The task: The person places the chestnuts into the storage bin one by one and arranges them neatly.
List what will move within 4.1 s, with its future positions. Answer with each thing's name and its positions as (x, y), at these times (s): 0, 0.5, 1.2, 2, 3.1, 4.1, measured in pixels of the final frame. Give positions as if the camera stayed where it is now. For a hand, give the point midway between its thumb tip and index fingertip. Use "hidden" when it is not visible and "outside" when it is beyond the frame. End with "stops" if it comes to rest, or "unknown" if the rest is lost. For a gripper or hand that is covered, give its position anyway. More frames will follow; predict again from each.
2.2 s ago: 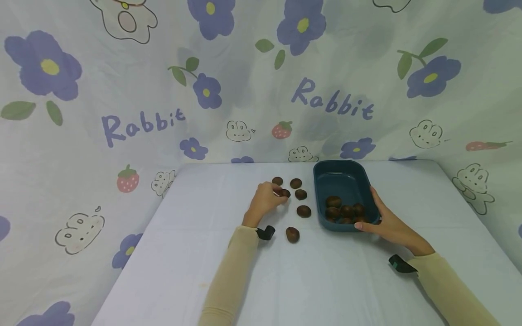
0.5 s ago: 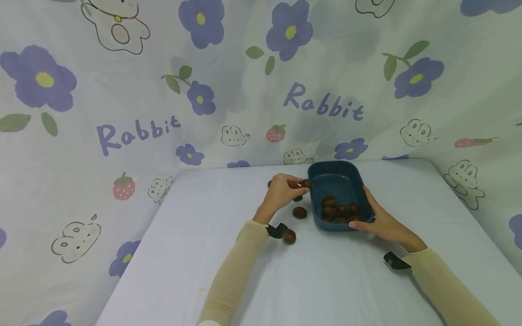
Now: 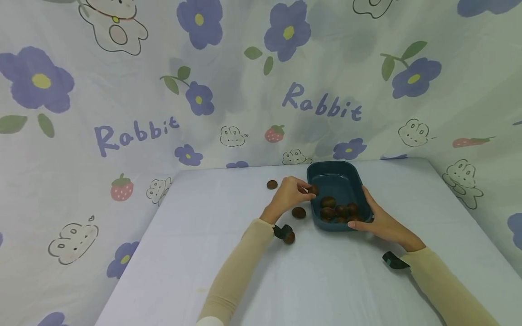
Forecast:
brown chestnut: (313, 190) (317, 195) (320, 201) (323, 204) stops
left hand: (306, 194) (311, 199) (313, 207) (315, 207) (284, 199) (280, 236)

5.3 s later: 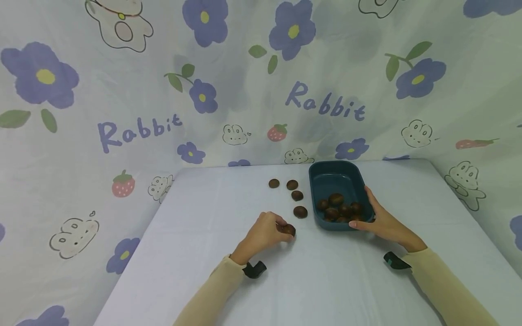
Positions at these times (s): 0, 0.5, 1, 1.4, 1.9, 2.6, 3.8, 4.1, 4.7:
brown chestnut: (289, 230) (291, 217) (299, 198) (307, 190) (314, 185) (318, 188) (325, 195) (327, 198) (330, 202)
left hand: (282, 235) (285, 220) (292, 200) (299, 193) (306, 186) (312, 189) (320, 196) stops

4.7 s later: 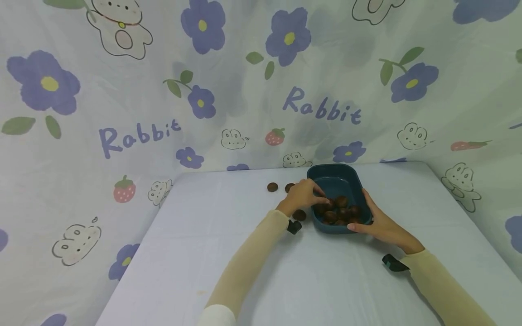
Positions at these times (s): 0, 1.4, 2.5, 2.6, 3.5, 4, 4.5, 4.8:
brown chestnut: (272, 187) (272, 187) (273, 186) (273, 186) (279, 184) (290, 184) (303, 185) (308, 187)
left hand: (319, 200) (257, 179) (264, 188) (265, 189) (272, 186) (283, 187) (294, 187) (302, 189)

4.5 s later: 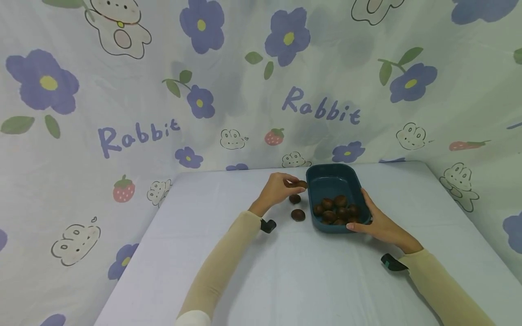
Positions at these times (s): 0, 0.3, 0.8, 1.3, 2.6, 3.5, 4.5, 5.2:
brown chestnut: (302, 185) (307, 187) (315, 191) (317, 194) (322, 201) stops
left hand: (294, 187) (301, 189) (310, 193) (312, 197) (315, 203) (309, 187) (286, 200) (291, 217)

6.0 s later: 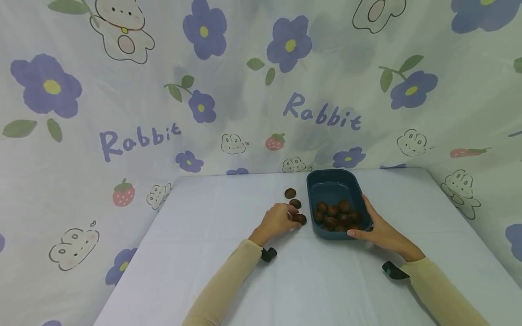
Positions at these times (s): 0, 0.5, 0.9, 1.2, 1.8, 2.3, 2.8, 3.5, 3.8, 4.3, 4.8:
brown chestnut: (299, 219) (293, 212) (293, 199) (297, 192) (309, 187) (317, 189) (323, 194) (326, 197) (327, 199) (329, 201) (333, 200)
left hand: (291, 221) (286, 215) (285, 201) (288, 195) (301, 188) (310, 191) (315, 196) stops

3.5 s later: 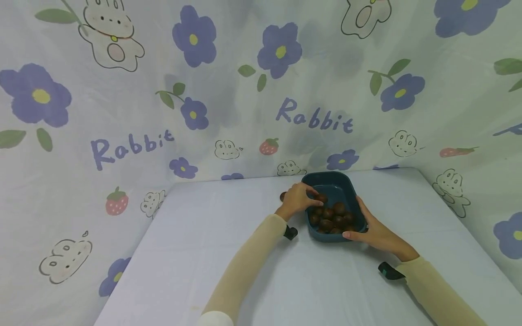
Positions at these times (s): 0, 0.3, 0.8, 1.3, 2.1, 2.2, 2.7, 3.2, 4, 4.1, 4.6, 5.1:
brown chestnut: (291, 208) (291, 208) (291, 208) (291, 208) (291, 208) (291, 208) (291, 207) (291, 206) (293, 197) (294, 196) (297, 200) (301, 213)
left hand: (314, 200) (314, 201) (315, 203) (313, 200) (279, 193) (279, 195) (283, 204) (283, 207) (285, 200) (285, 198) (282, 196) (290, 204)

